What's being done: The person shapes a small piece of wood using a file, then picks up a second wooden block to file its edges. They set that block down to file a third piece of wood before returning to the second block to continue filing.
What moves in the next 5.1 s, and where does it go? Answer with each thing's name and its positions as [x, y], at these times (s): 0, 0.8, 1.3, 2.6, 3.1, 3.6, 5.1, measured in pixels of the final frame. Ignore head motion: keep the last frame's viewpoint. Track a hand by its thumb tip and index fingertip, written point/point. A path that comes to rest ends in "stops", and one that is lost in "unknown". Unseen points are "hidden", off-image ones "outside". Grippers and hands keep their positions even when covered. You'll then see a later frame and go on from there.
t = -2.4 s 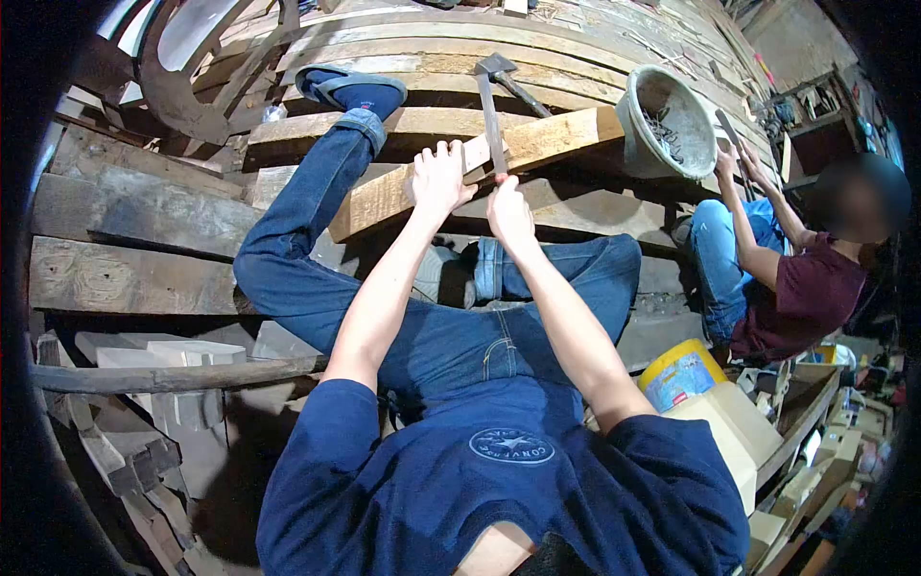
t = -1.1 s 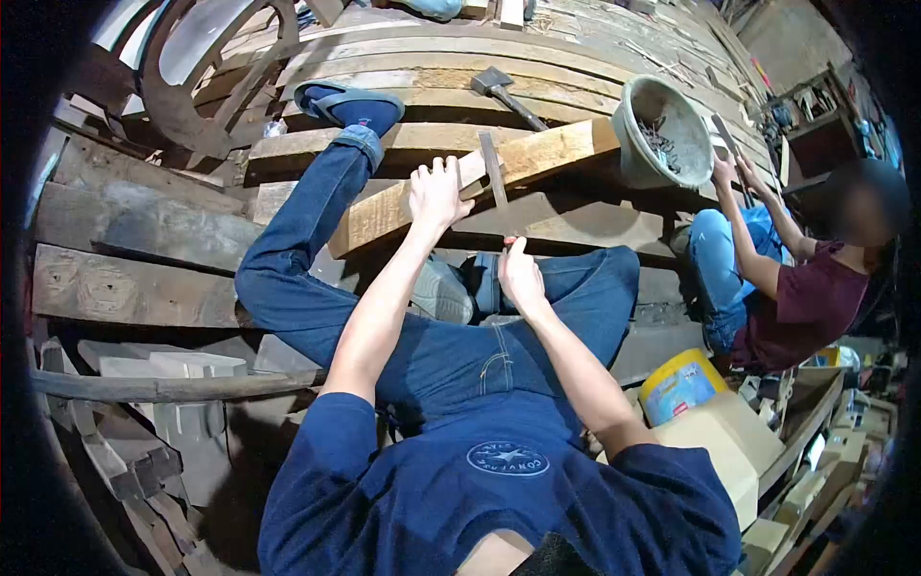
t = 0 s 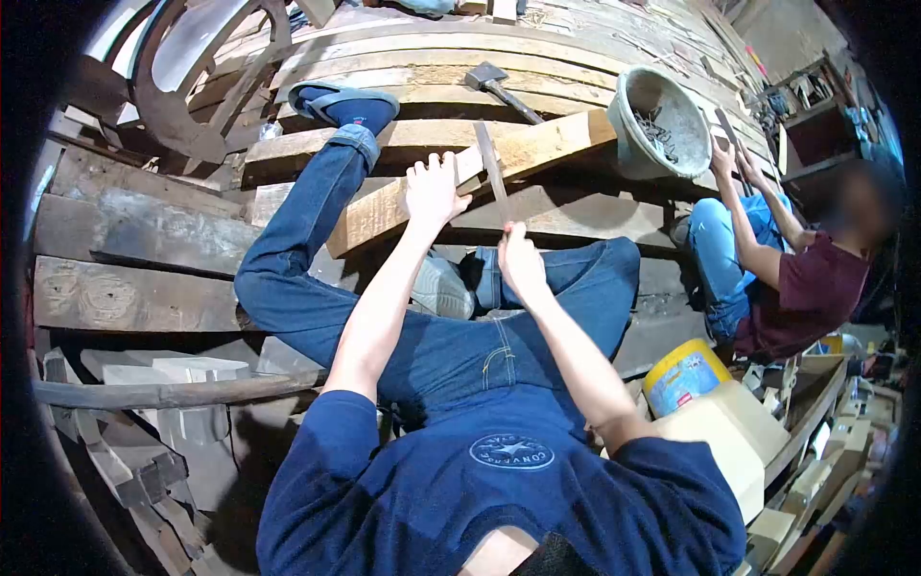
metal file with red and black handle: [498, 184] [491, 157] [496, 178] [528, 191] stops
small pale wooden block: [452, 173] [452, 171] [454, 169] [448, 157] [437, 156] [444, 143] [452, 162]
left hand: [465, 199]/[447, 160] [463, 198]/[446, 159] [465, 198]/[444, 156] [457, 149]/[442, 146] [438, 142]/[437, 153] [462, 148]/[422, 138] [456, 180]/[441, 150]
right hand: [505, 239]/[513, 231] [498, 205]/[507, 198] [503, 235]/[513, 228] [524, 243]/[527, 236] [525, 242]/[527, 238] [525, 244]/[529, 243] [523, 247]/[528, 234]

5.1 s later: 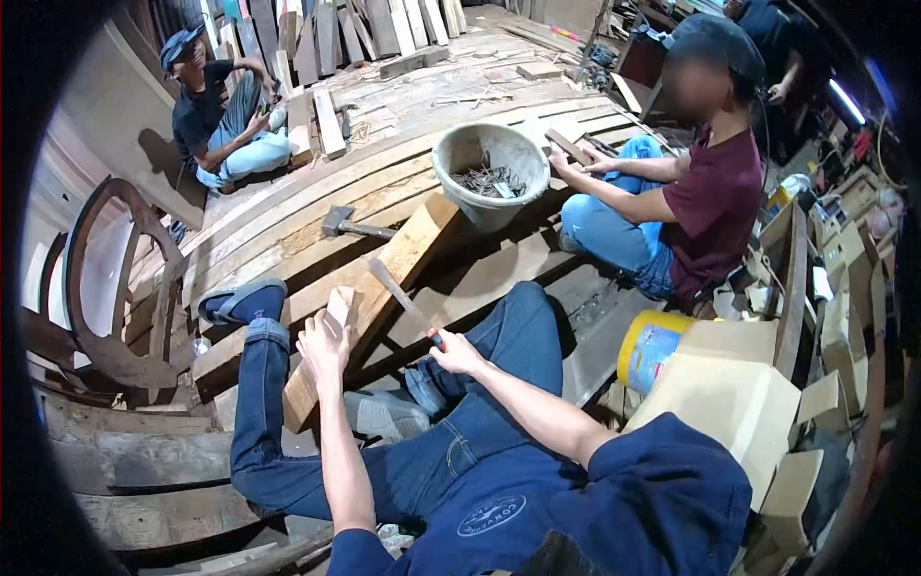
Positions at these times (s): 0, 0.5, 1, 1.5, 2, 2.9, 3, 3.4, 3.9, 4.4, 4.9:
metal file with red and black handle: [407, 304] [407, 304] [405, 307] [406, 304] [399, 302] [390, 315] [387, 315] [343, 289] [358, 289] [381, 317] [377, 310]
left hand: [346, 329]/[323, 312] [350, 326]/[319, 315] [352, 330]/[324, 320] [350, 331]/[324, 323] [350, 324]/[327, 318] [373, 338]/[326, 318] [371, 339]/[327, 318] [361, 339]/[327, 317] [364, 338]/[329, 315] [357, 319]/[322, 321] [354, 324]/[324, 321]
right hand: [431, 350]/[430, 336] [430, 354]/[436, 343] [430, 360]/[443, 352] [430, 362]/[442, 356] [431, 351]/[430, 344] [419, 355]/[419, 335] [418, 355]/[413, 328] [378, 325]/[369, 294] [388, 330]/[382, 302] [407, 334]/[395, 331] [397, 340]/[403, 339]

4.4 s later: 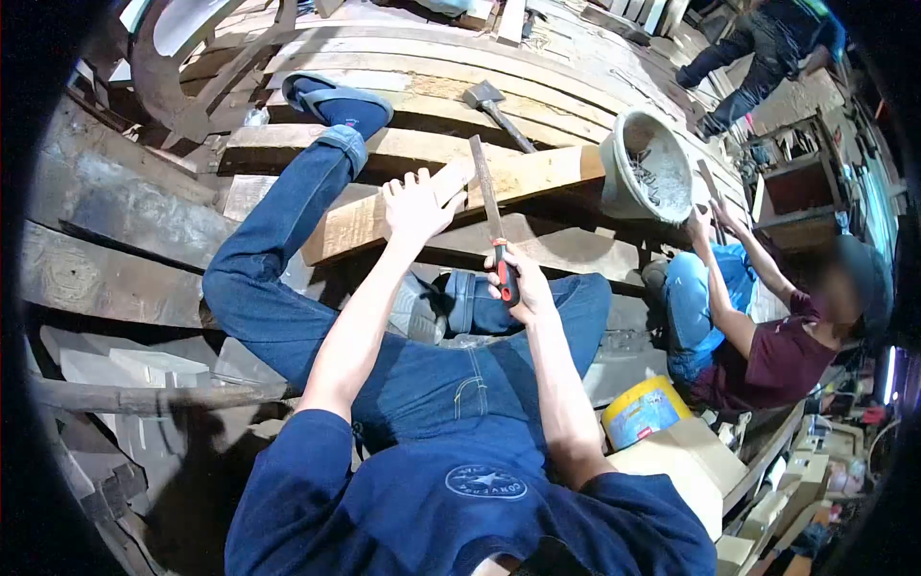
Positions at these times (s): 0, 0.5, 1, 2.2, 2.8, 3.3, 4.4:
metal file with red and black handle: [492, 216] [487, 206] [478, 208] [474, 191] [472, 168] [472, 173] [469, 164]
right hand: [508, 250]/[494, 239] [486, 247]/[488, 248] [490, 246]/[487, 277] [477, 226]/[471, 241] [477, 193]/[472, 218] [477, 200]/[475, 222] [475, 193]/[468, 216]

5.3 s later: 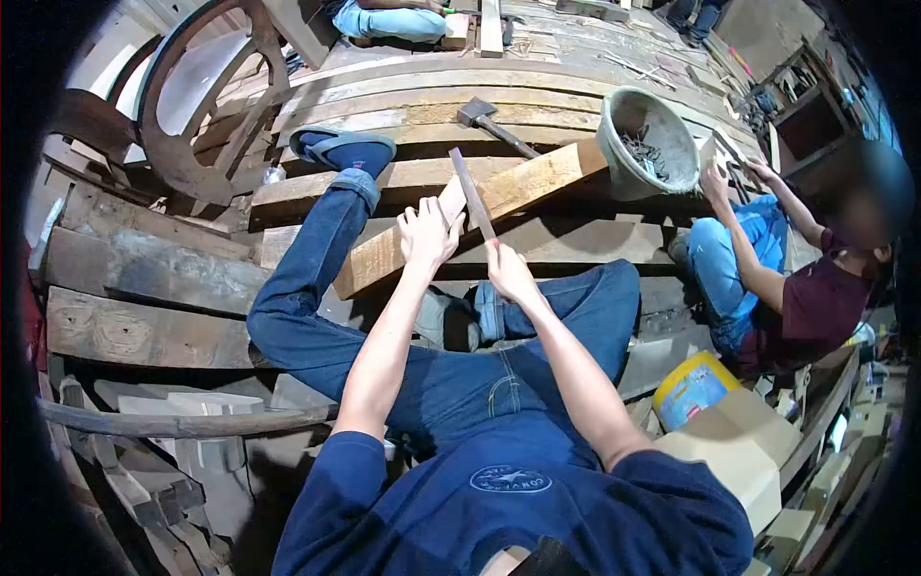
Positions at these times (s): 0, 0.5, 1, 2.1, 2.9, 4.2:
metal file with red and black handle: [478, 206] [484, 219] [494, 230] [557, 230] stops
small pale wooden block: [448, 206] [447, 207] [445, 207] [445, 219] [445, 224] [426, 233]
left hand: [462, 220]/[434, 207] [461, 218]/[434, 204] [461, 216]/[433, 204] [458, 199]/[438, 204] [452, 189]/[444, 212] [392, 184]/[420, 200]
right hand: [487, 244]/[490, 247] [497, 256]/[496, 261] [513, 265]/[511, 286] [543, 277]/[548, 282] stops

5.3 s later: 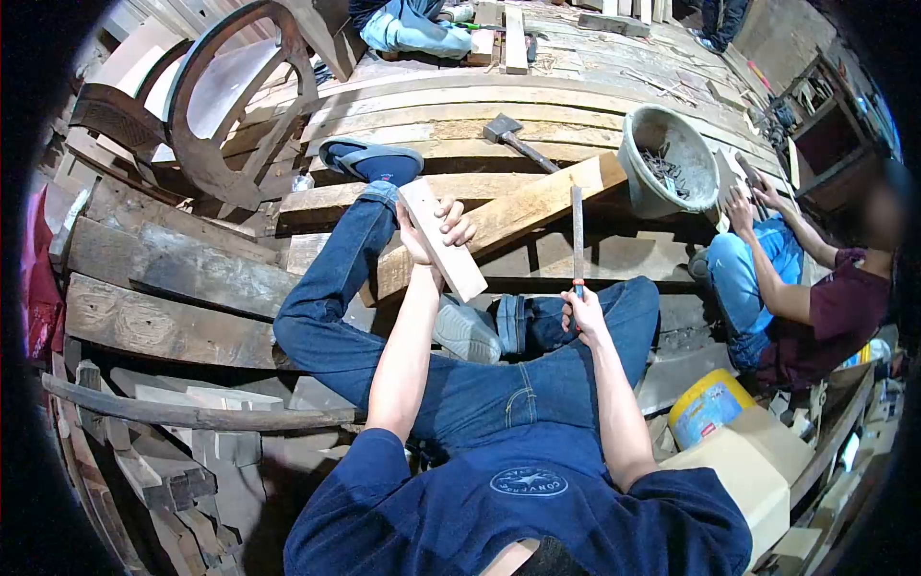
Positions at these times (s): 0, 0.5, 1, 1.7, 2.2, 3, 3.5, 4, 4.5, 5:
small pale wooden block: [442, 240] [443, 241] [443, 241] [445, 242] [447, 243] [448, 243] [450, 243] [455, 241] [459, 235] [462, 227]
left hand: [397, 198]/[436, 218] [398, 197]/[437, 220] [400, 197]/[438, 220] [399, 199]/[441, 220] [400, 199]/[445, 222] [403, 198]/[446, 220] [402, 199]/[445, 221] [405, 197]/[453, 220] [416, 197]/[461, 217] [420, 197]/[464, 212]

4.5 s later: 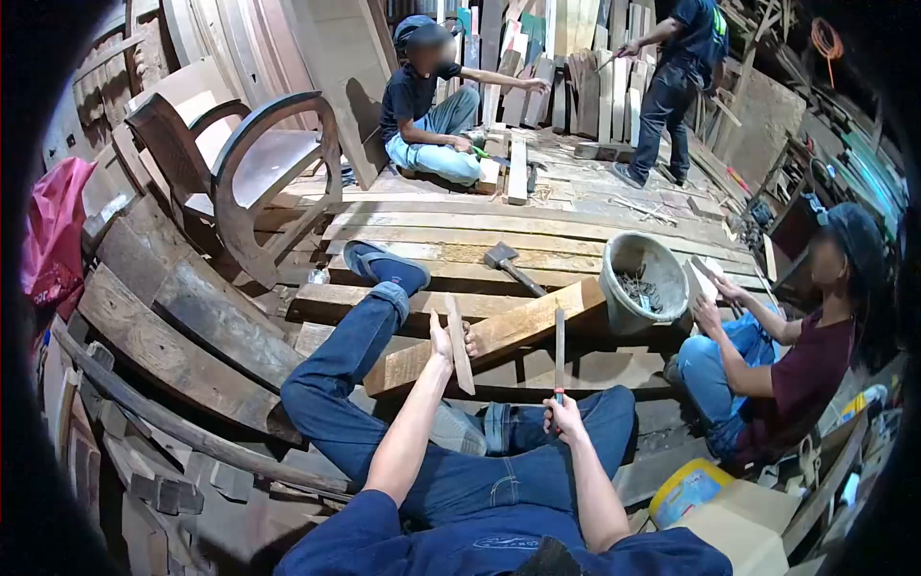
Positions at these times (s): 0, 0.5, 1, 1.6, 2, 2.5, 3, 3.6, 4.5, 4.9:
small pale wooden block: [459, 343] [462, 338] [466, 337] [463, 342] [463, 343] [462, 345] [470, 338] [479, 336] stops
left hand: [426, 307]/[462, 328] [428, 307]/[464, 325] [477, 331]/[469, 322] [482, 342]/[468, 315] [479, 342]/[464, 319] [480, 346]/[467, 321] [480, 351]/[470, 315] [480, 355]/[487, 314] [487, 353]/[471, 316] [487, 348]/[477, 326]

